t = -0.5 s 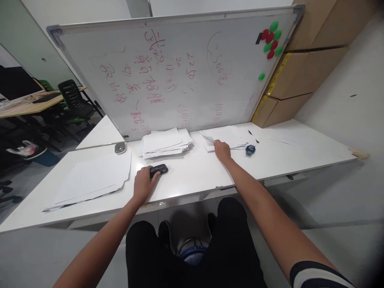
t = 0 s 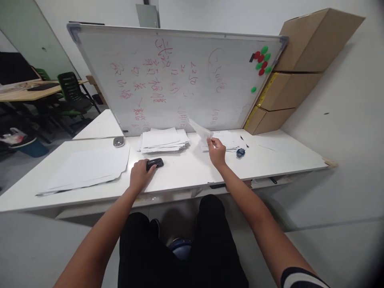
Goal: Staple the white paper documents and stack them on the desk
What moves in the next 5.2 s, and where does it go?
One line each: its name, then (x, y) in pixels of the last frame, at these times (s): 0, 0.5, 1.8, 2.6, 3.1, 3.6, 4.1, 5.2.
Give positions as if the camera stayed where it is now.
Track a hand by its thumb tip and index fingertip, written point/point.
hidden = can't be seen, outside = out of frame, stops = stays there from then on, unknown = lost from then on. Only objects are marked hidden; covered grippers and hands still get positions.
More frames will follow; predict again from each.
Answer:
black stapler: (153, 164) (146, 169) (146, 169) (152, 165) stops
white paper document with handwriting: (204, 134) (182, 163) (174, 158) (181, 172) (182, 169) (179, 172) (182, 170) (186, 164)
left hand: (155, 165)/(149, 160) (169, 167)/(169, 160) (173, 173)/(171, 167) (152, 166)/(151, 161) (153, 166)/(153, 161) (155, 165)/(154, 163) (160, 154)/(159, 159) (155, 167)/(148, 166)
right hand: (210, 140)/(208, 141) (199, 149)/(197, 148) (196, 178)/(199, 168) (196, 176)/(197, 176) (194, 170)/(197, 169) (189, 171)/(193, 170) (190, 170)/(192, 171) (201, 162)/(201, 160)

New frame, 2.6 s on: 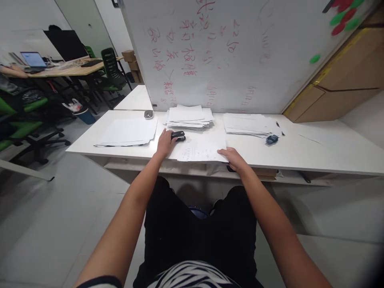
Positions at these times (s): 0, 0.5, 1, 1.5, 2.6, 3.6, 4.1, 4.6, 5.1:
white paper document with handwriting: (202, 147) (203, 145) (200, 148) (202, 146) (208, 140) (203, 128) (185, 114) stops
left hand: (176, 138)/(175, 133) (177, 138)/(176, 134) (179, 137)/(178, 135) (183, 129)/(182, 133) (178, 139)/(172, 138) (177, 139)/(172, 138) stops
right hand: (217, 152)/(218, 153) (215, 146)/(219, 147) (210, 147)/(214, 147) (211, 147)/(213, 148) (224, 140)/(224, 139) (220, 132)/(220, 132) (207, 115)/(214, 107) (230, 130)/(236, 126) (239, 126)/(238, 125)

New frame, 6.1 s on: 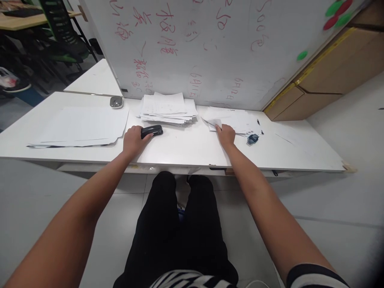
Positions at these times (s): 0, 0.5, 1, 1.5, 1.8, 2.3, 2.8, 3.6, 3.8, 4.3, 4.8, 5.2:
white paper document with printed lines: (222, 122) (218, 123) (194, 129) (176, 160) (178, 158) (168, 173) (167, 181) (191, 161) (178, 142) (179, 136) (184, 137) (182, 142)
left hand: (151, 134)/(144, 134) (151, 135)/(144, 134) (148, 135)/(142, 134) (149, 136)/(142, 135) (149, 137)/(142, 129) (154, 178)/(170, 174) (168, 184)/(170, 178) (170, 159)/(169, 157) (168, 143)/(167, 140) (167, 143)/(164, 137) (169, 145)/(168, 142) (156, 137)/(156, 132)
right hand: (217, 126)/(218, 130) (217, 127)/(220, 132) (206, 137)/(207, 134) (185, 170)/(182, 166) (184, 169)/(182, 167) (190, 179)/(180, 177) (181, 204)/(178, 185) (207, 150)/(215, 137) (198, 136)/(199, 131) (195, 142)/(198, 137) (198, 142)/(198, 136) (200, 141)/(198, 140)

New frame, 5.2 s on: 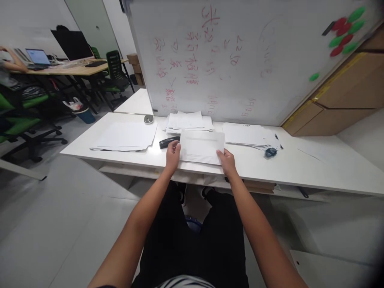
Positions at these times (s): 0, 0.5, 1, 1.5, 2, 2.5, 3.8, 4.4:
white paper document with printed lines: (202, 148) (202, 151) (199, 154) (199, 154) (198, 149) (199, 149) (206, 146) (188, 122)
left hand: (180, 145)/(179, 141) (174, 144)/(172, 139) (175, 146)/(174, 140) (176, 130)/(173, 137) (180, 137)/(178, 140) (180, 138)/(178, 139) (174, 146)/(169, 144) (174, 146)/(169, 144)
right hand: (217, 150)/(215, 150) (216, 151)/(215, 151) (214, 151)/(212, 152) (212, 151)/(211, 152) (213, 152)/(212, 151) (213, 151)/(212, 151) (222, 149)/(220, 150) (200, 122)/(206, 115)

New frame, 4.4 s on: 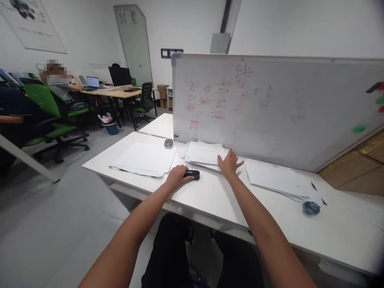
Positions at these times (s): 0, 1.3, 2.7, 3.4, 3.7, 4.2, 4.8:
blank white paper document: (275, 178) (275, 178) (265, 172) (248, 169) (235, 176) (240, 188) (223, 179)
left hand: (191, 177)/(185, 173) (191, 174)/(185, 172) (190, 174)/(184, 172) (191, 174)/(186, 170) (195, 177)/(193, 166) (221, 191)/(218, 188) (207, 187)/(205, 186)
right hand: (220, 155)/(228, 148) (252, 179)/(258, 175) (269, 178)/(266, 177) (261, 177)/(256, 178) (266, 190)/(257, 183) (280, 201)/(269, 190) (238, 194)/(236, 192)

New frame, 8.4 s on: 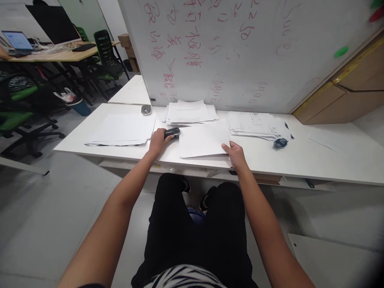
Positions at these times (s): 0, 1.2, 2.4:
blank white paper document: (205, 139) (199, 144) (200, 142)
left hand: (172, 136)/(167, 133) (181, 127)/(176, 126) (182, 128)/(179, 132)

